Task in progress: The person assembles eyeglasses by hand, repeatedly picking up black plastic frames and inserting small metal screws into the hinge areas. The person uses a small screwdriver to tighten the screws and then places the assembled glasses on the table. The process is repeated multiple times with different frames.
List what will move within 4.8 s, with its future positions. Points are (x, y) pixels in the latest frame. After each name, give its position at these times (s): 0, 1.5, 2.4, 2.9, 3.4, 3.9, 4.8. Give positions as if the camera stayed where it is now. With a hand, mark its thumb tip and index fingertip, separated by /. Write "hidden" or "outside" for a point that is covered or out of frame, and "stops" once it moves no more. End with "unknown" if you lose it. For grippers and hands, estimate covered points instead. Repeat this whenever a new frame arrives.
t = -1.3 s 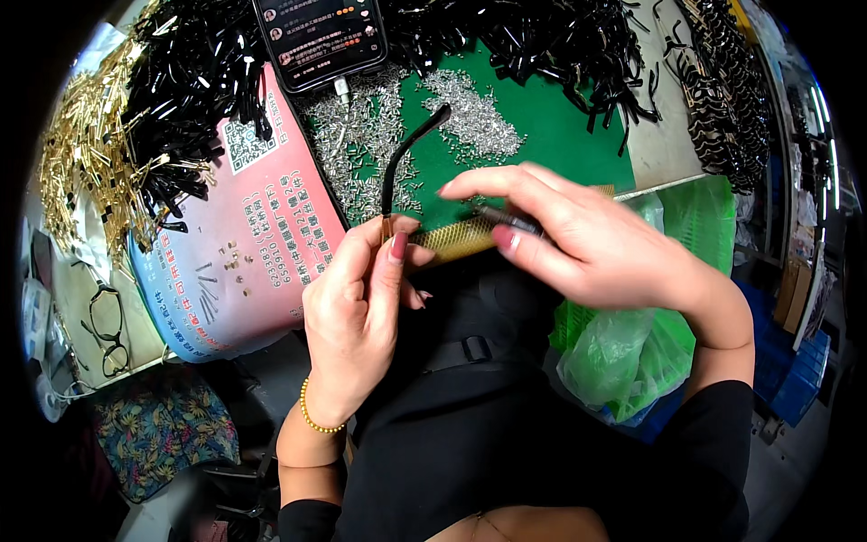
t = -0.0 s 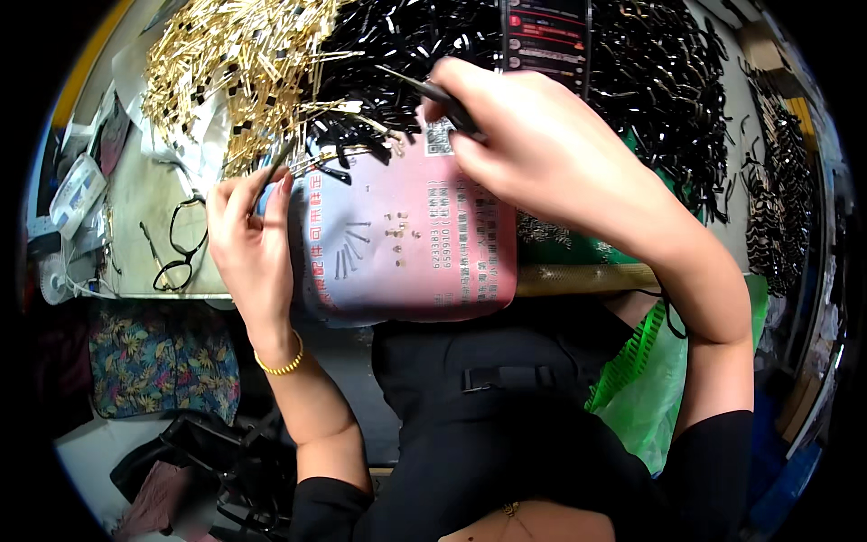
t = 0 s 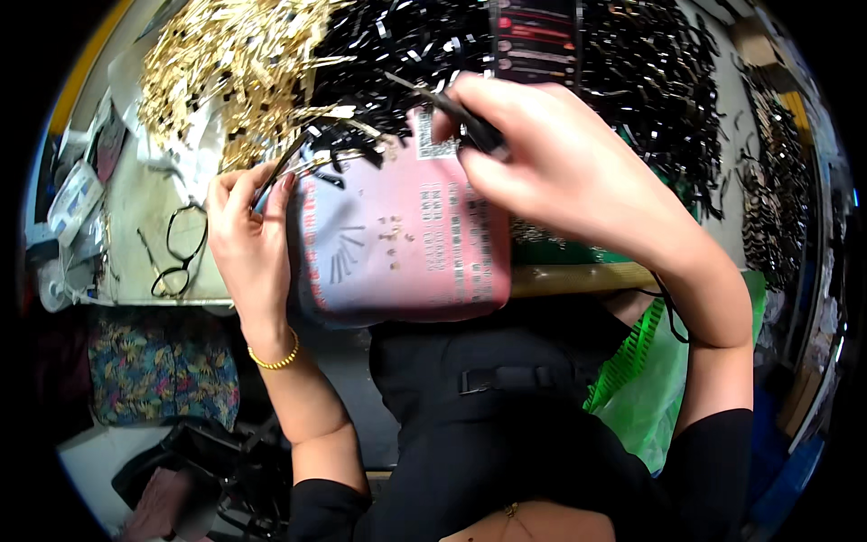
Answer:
black corded electric screwdriver: (471, 125) (658, 289) (643, 271) (631, 275) (614, 281) (613, 289) (618, 289)
black temple arm with gold hinge: (282, 163) (565, 372) (555, 242) (501, 244) (533, 238) (569, 272) (553, 269)
black temple arm with gold hinge: hidden (645, 282) (548, 170) (505, 170) (548, 174) (566, 210) (452, 188)
left hand: (286, 182)/(278, 165) (573, 315)/(587, 299) (558, 245)/(558, 230) (520, 251)/(523, 242) (536, 258)/(544, 237) (532, 257)/(549, 229) (520, 257)/(538, 225)
right hand: (477, 155)/(468, 131) (618, 291)/(616, 286) (628, 265)/(612, 232) (628, 264)/(609, 232) (603, 280)/(570, 241) (604, 296)/(592, 251) (617, 291)/(614, 244)

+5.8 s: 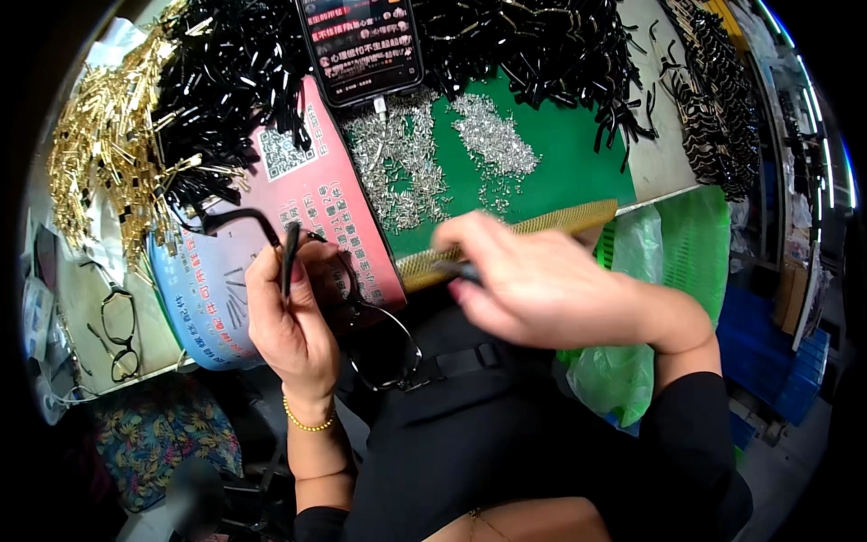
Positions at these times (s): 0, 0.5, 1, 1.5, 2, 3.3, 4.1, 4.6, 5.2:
black corded electric screwdriver: (467, 272) (526, 217) (492, 228) (455, 241) (452, 239) hidden (520, 213) (568, 238) (561, 236)
black temple arm with gold hinge: (289, 257) (410, 223) (368, 210) (324, 198) (360, 205) hidden hidden (286, 378) (284, 368)
black temple arm with gold hinge: (247, 214) (390, 163) (196, 164) (253, 201) (288, 255) (201, 97) (201, 114) (190, 113) (166, 122)
black eyeglass frame front: (355, 309) (338, 261) (353, 280) (374, 326) (380, 326) (323, 227) (325, 225) (323, 202) (324, 205)
left hand: (293, 260)/(295, 229) (363, 253)/(379, 219) (268, 209)/(274, 183) (327, 234)/(335, 220) (334, 240)/(338, 236) (232, 170)/(224, 121) (314, 333)/(297, 345) (354, 312)/(334, 318) (350, 316)/(337, 314)
right hand: (467, 289)/(449, 245) (510, 237)/(469, 209) (518, 239)/(455, 202) (469, 265)/(390, 252) (464, 263)/(389, 249) (510, 226)/(470, 194) (521, 235)/(454, 200) (455, 288)/(379, 270) (457, 287)/(382, 281)

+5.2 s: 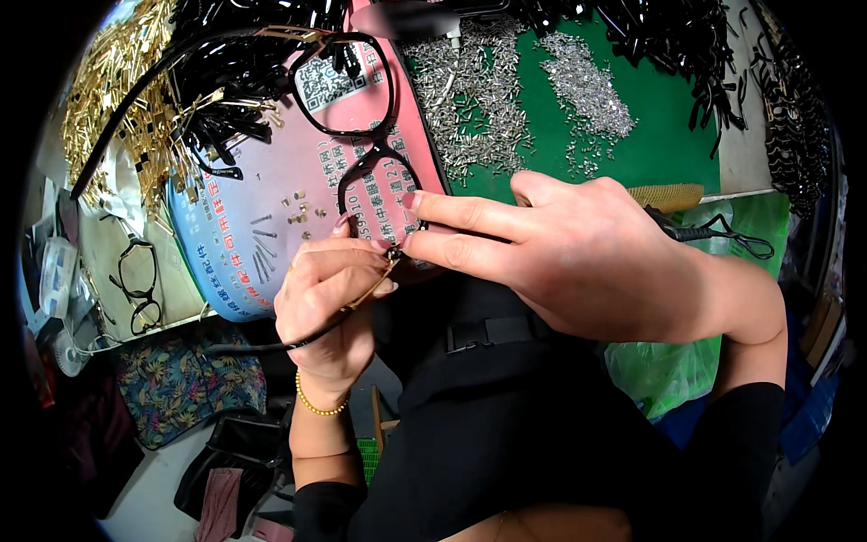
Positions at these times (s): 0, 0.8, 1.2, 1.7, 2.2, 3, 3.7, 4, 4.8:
black corded electric screwdriver: (656, 221) (656, 219) (637, 204) (548, 215) (578, 251) (744, 129) (716, 82) (730, 85) (657, 216)
black temple arm with gold hinge: (314, 335) (279, 255) (334, 352) hidden hidden hidden hidden hidden hidden
black temple arm with gold hinge: (176, 57) (170, 56) (180, 76) (149, 313) hidden hidden hidden hidden hidden
black eyeglass frame front: (375, 144) (367, 134) (371, 138) (241, 409) (133, 285) stops
black temple arm with gold hinge: hidden hidden hidden hidden hidden hidden hidden (703, 92) (639, 185)
left hand: (397, 276)/(382, 276) (376, 252)/(377, 251) (392, 256)/(388, 261) (280, 345)/(230, 325) (147, 250)/(133, 259) (159, 245)/(156, 245) (188, 242)/(171, 196) (248, 235)/(230, 190) (537, 273)/(547, 250)
right hand: (526, 257)/(441, 241) (515, 249)/(428, 225) (471, 244)/(426, 210) (516, 232)/(498, 215) (561, 212)/(537, 207) (735, 129)/(738, 130) (726, 103)/(724, 102) (723, 88)/(730, 113) (586, 240)/(584, 222)

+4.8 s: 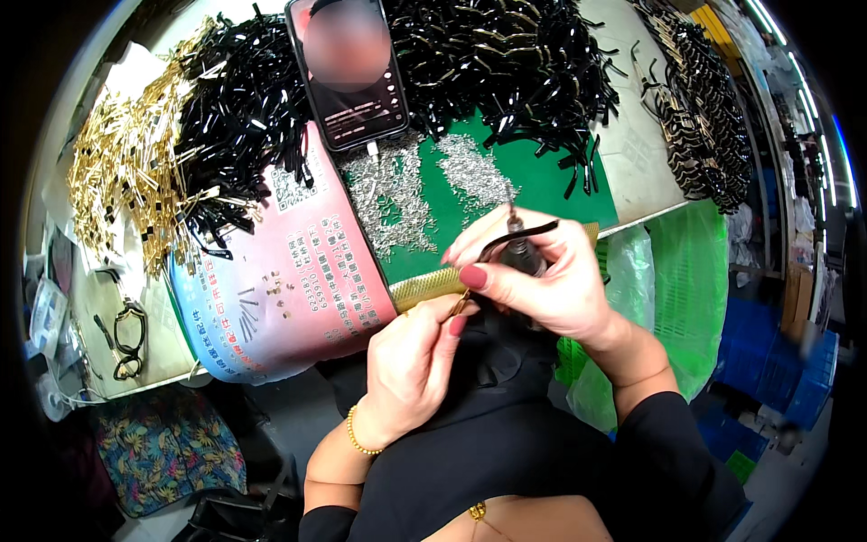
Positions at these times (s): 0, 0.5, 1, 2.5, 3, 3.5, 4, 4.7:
black corded electric screwdriver: (518, 252) (499, 267) (528, 275) (483, 280) (487, 279) (428, 148) (600, 213) (577, 228)
black temple arm with gold hinge: (512, 236) (495, 236) (435, 255) (410, 197) (445, 209) (292, 203) (186, 209) (147, 223)
black temple arm with gold hinge: hidden hidden hidden hidden hidden hidden (553, 228) (579, 210)
left hand: (453, 317)/(457, 299) (455, 312)/(453, 298) (406, 307)/(413, 297) (406, 275)/(410, 254) (404, 278)/(401, 245) (181, 314)/(180, 301) (185, 207)/(180, 193) (176, 230)/(174, 215)
right hand: (465, 280)/(465, 269) (453, 281)/(459, 278) (509, 288)/(504, 249) (468, 291)/(431, 255) (466, 297)/(449, 252) (307, 185)/(300, 167) (551, 222)/(567, 209) (540, 225)/(548, 228)

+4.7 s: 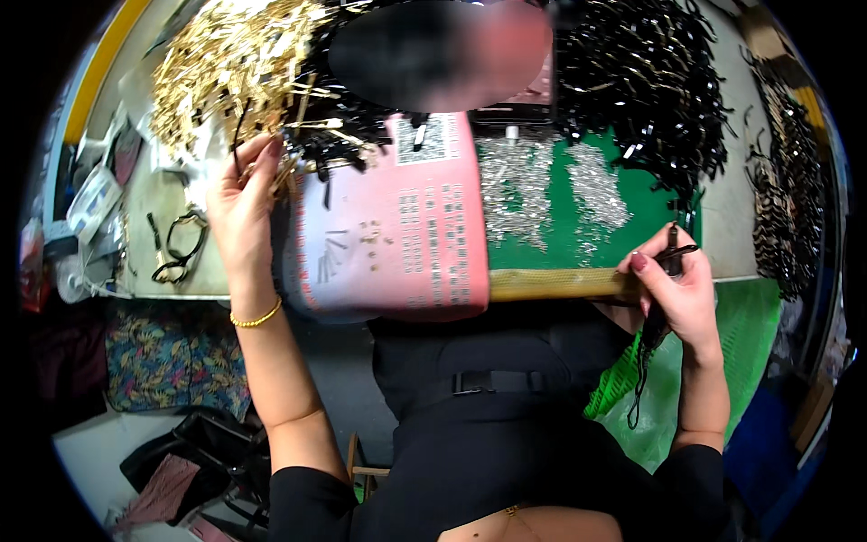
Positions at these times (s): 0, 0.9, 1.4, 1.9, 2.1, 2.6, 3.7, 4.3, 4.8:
black corded electric screwdriver: (668, 268) (670, 256) (669, 257) (669, 254) (670, 255) (661, 292) (638, 275) (604, 284) (586, 287)
black temple arm with gold hinge: (238, 135) (279, 126) (257, 170) (256, 162) (217, 173) (543, 350) (491, 267) (486, 242) (537, 269)
black temple arm with gold hinge: (675, 252) (681, 242) (679, 242) (678, 241) (677, 243) (649, 285) (499, 199) (511, 191) (534, 206)
left hand: (269, 151)/(271, 136) (270, 155)/(263, 135) (265, 162)/(264, 137) (261, 160)/(259, 149) (236, 171)/(234, 149) (537, 313)/(548, 300) (507, 278)/(514, 258) (498, 259)/(511, 238) (489, 275)/(507, 234)
right hand: (636, 255)/(642, 260) (646, 245)/(650, 252) (642, 246)/(646, 252) (642, 244)/(642, 251) (641, 244)/(640, 250) (613, 292)/(621, 285) (619, 292)/(597, 259) (597, 295)/(565, 254) (574, 293)/(545, 246)

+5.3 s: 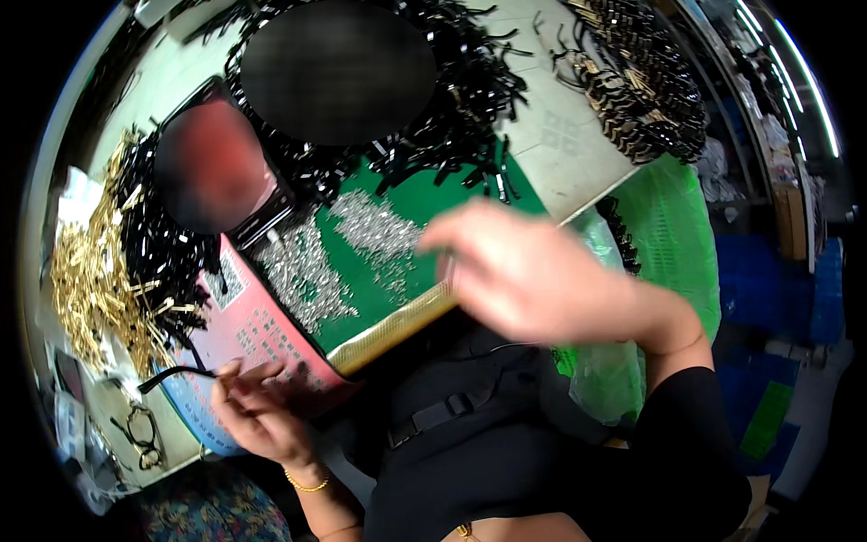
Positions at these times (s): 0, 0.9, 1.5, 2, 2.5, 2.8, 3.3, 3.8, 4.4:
black corded electric screwdriver: (454, 271) (376, 385) (440, 292) (427, 299) (374, 344) (369, 332) (371, 328) (359, 330) (382, 301)
black temple arm with gold hinge: hidden hidden (352, 340) (176, 368) (275, 308) (280, 306) (297, 327) (279, 325) hidden
black temple arm with gold hinge: (176, 370) (162, 389) (354, 276) (126, 339) (223, 322) (226, 312) (262, 366) (228, 313) (203, 331)
black eyeglass frame front: hidden (291, 366) (338, 393) (295, 355) (325, 409) (339, 406) (342, 409) (344, 410) (320, 374)
left hand: (245, 376)/(238, 351) (234, 387)/(217, 359) (319, 346)/(324, 328) (199, 341)/(193, 320) (278, 348)/(276, 335) (279, 347)/(278, 333) (282, 348)/(287, 337) (289, 345)/(288, 340) (249, 321)/(249, 307)
right hand: (459, 271)/(447, 234) (359, 410)/(360, 390) (448, 312)/(387, 299) (447, 314)/(370, 307) (400, 352)/(322, 363) (392, 348)/(328, 345) (389, 345)/(326, 349) (372, 338)/(312, 344) (366, 322)/(327, 307)

